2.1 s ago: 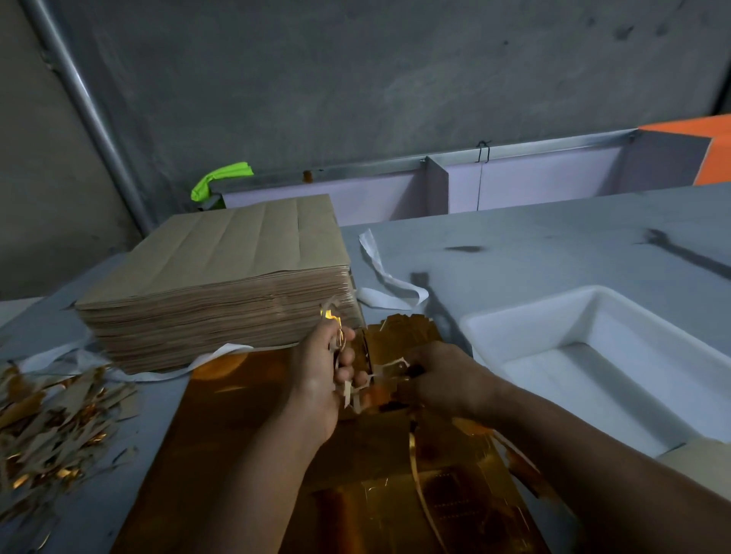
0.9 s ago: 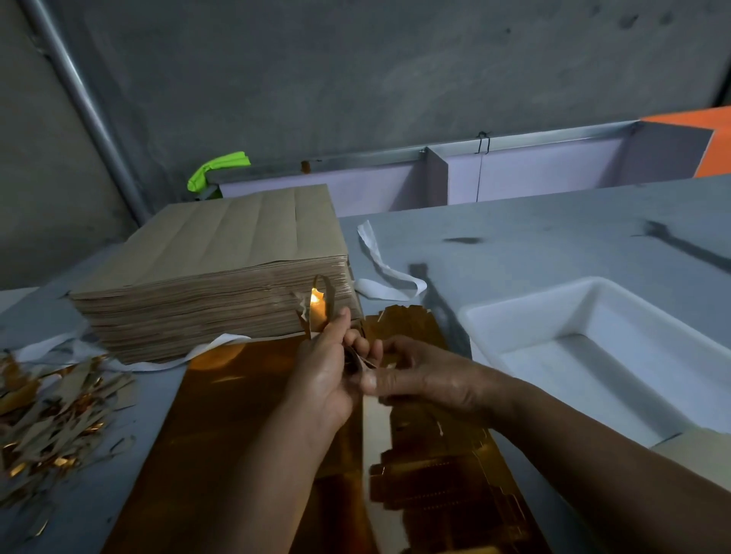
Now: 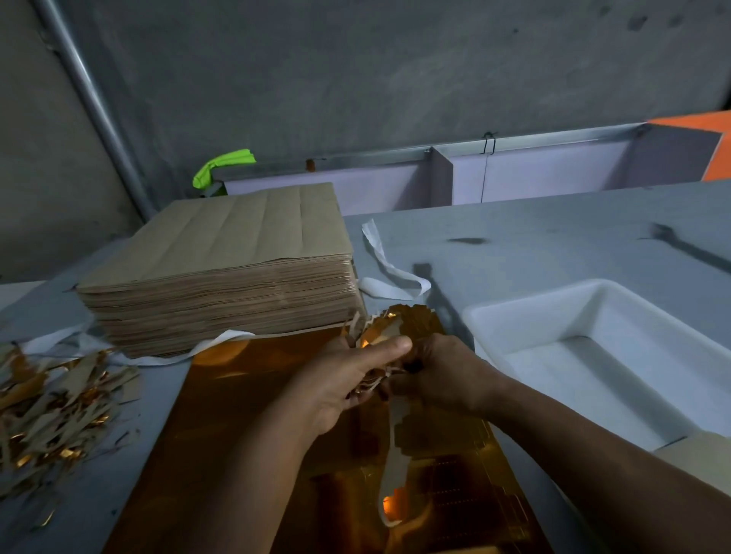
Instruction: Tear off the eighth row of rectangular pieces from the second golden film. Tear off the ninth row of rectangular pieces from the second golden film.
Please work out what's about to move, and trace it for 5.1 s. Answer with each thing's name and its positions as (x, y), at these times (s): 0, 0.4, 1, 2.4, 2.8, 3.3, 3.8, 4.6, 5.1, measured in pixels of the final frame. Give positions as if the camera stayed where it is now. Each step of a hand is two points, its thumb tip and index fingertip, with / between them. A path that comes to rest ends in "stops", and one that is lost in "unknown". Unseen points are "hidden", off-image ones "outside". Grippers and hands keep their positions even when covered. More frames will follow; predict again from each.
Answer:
bunch of golden film scrap strips: (383, 371) (368, 373) (251, 387) (55, 400) (42, 424) (42, 424) hidden hidden hidden
left hand: (413, 343)/(395, 341) (414, 406)/(406, 390) (286, 404)/(275, 393) (186, 412)/(112, 355) (266, 400)/(249, 359) (190, 403)/(157, 389) (216, 379)/(211, 376) (168, 393)/(159, 369) (231, 386)/(222, 366)
right hand: (386, 381)/(386, 387) (381, 370)/(387, 369) (384, 391)/(383, 396) (397, 435)/(399, 439) (391, 414)/(390, 418) (403, 428)/(396, 436) stops

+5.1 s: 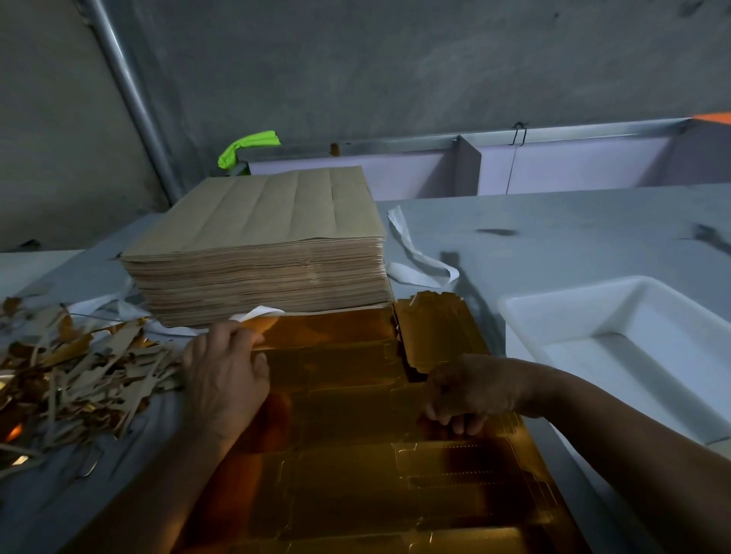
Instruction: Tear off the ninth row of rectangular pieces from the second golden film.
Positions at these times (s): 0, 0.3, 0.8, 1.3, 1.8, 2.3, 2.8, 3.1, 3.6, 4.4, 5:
stack of golden die-cut pieces: (439, 330) (439, 330) (439, 330) (439, 330) (439, 326) (383, 323) (377, 332) (397, 337) (400, 319) (412, 346) (407, 348)
left hand: (265, 359)/(257, 339) (306, 355)/(301, 336) (380, 330)/(372, 318) (420, 326)/(411, 324) (435, 332)/(429, 328) (381, 336)/(380, 324) (378, 353)/(365, 342) (398, 354)/(368, 340) (395, 355)/(388, 347) (415, 364)/(403, 347) (402, 373)/(371, 336)
right hand: (431, 410)/(428, 416) (422, 381)/(420, 391) (443, 355)/(441, 350) (442, 376)/(444, 366) (443, 376)/(440, 365) (452, 335)/(446, 318) (422, 361)/(409, 331) (421, 360)/(410, 339) (430, 343)/(417, 327) (424, 362)/(407, 313) (436, 349)/(416, 319)

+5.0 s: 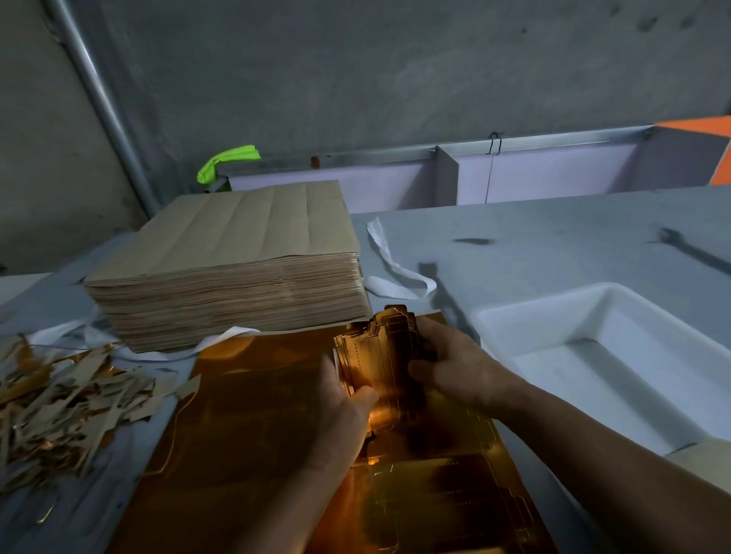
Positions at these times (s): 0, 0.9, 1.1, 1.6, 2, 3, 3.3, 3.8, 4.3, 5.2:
stack of golden die-cut pieces: (382, 366) (388, 365) (393, 367) (396, 363) (397, 359) (393, 363) (394, 366) (372, 356) (378, 359) (386, 421)
left hand: (376, 392)/(345, 354) (379, 402)/(372, 365) (378, 371)/(364, 350) (370, 362)/(389, 351) (360, 359)/(363, 335) (365, 373)/(387, 366) (388, 351)/(387, 374) (372, 361)/(368, 349) (378, 355)/(366, 353) (367, 329)/(369, 356)
right hand: (409, 366)/(387, 337) (412, 377)/(393, 358) (411, 358)/(398, 332) (419, 360)/(401, 336) (423, 358)/(407, 339) (417, 354)/(403, 327) (416, 356)/(402, 327) (409, 318)/(411, 323) (401, 366)/(403, 366) (404, 380)/(399, 394)

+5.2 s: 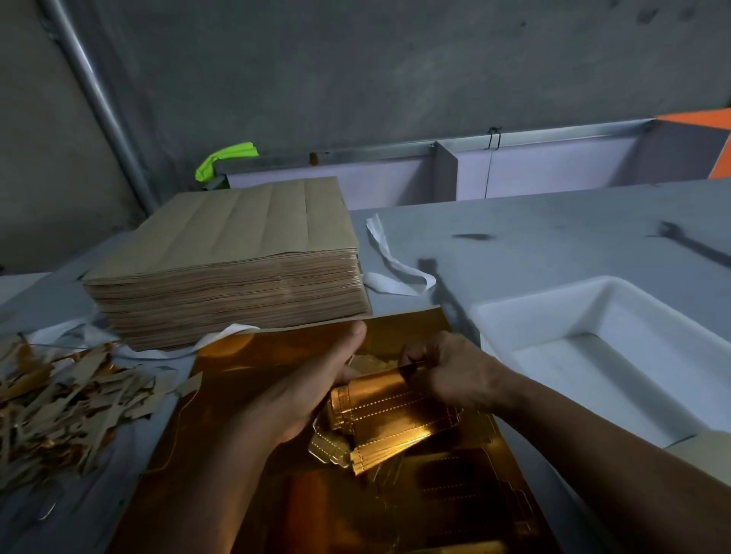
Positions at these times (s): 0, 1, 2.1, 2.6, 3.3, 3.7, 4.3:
stack of golden die-cut pieces: (386, 416) (393, 432) (386, 357) (391, 354) stops
left hand: (366, 324)/(368, 352) (396, 410)/(394, 411) (368, 369)/(366, 335) (377, 384)/(376, 350) (388, 386)/(374, 345) (392, 374)/(387, 343) (385, 355)/(367, 320)
right hand: (404, 375)/(399, 389) (398, 377)/(382, 350) (401, 347)/(394, 345) (411, 359)/(396, 341) (409, 366)/(390, 322) (412, 359)/(393, 324) (406, 356)/(393, 326)

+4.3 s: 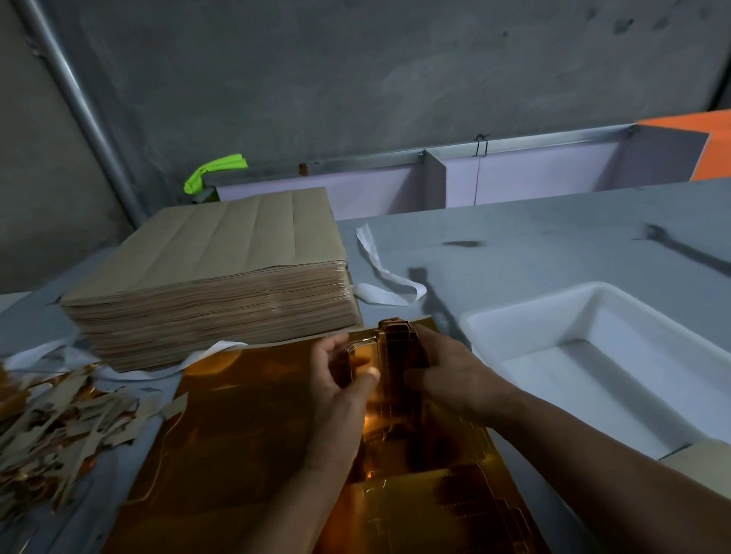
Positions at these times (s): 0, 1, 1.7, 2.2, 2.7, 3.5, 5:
stack of golden die-cut pieces: (386, 372) (390, 378) (386, 379) (378, 406) (381, 409) (382, 408) (360, 393)
left hand: (375, 370)/(355, 335) (360, 324)/(366, 324) (380, 379)/(381, 361) (387, 402)/(385, 393) (387, 401)/(382, 400) (381, 399)/(383, 392) (354, 388)/(354, 381)
right hand: (397, 371)/(382, 340) (399, 372)/(385, 340) (396, 360)/(392, 336) (402, 330)/(397, 336) (402, 338)/(396, 339) (423, 322)/(420, 328) (412, 337)/(409, 348)

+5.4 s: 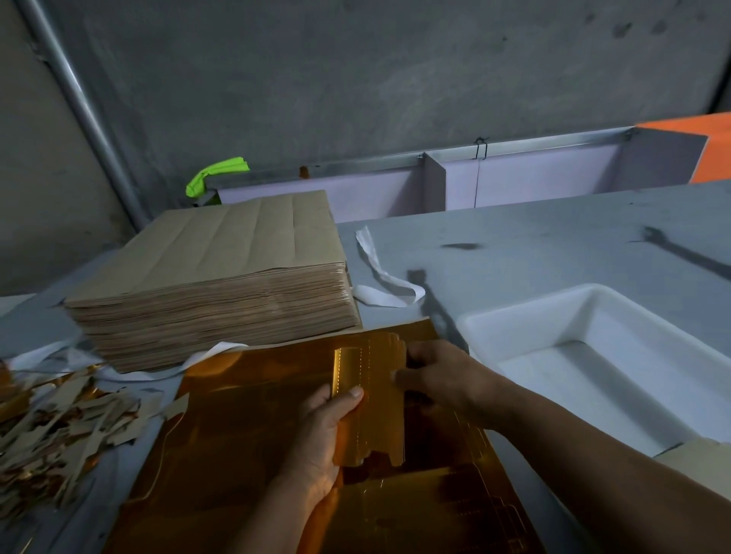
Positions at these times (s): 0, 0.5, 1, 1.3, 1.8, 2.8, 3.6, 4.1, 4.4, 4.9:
stack of golden die-cut pieces: (369, 399) (378, 359) (371, 362) (376, 379) (375, 375) (380, 374) (371, 360) (385, 371) (383, 361) (395, 354)
left hand: (368, 390)/(352, 379) (367, 389)/(359, 376) (351, 376)/(356, 366) (357, 392)/(359, 370) (354, 394)/(351, 365) (333, 359)/(336, 364) (324, 365)/(336, 367) (361, 349)/(366, 338) (363, 357)/(370, 349) (360, 377)/(359, 352)
right hand: (387, 366)/(382, 366) (398, 346)/(394, 341) (403, 359)/(397, 353) (409, 375)/(406, 375) (412, 376)/(403, 375) (417, 377)/(406, 377) (403, 342)/(404, 326) (403, 342)/(406, 325) (389, 345)/(391, 327) (408, 342)/(407, 332)

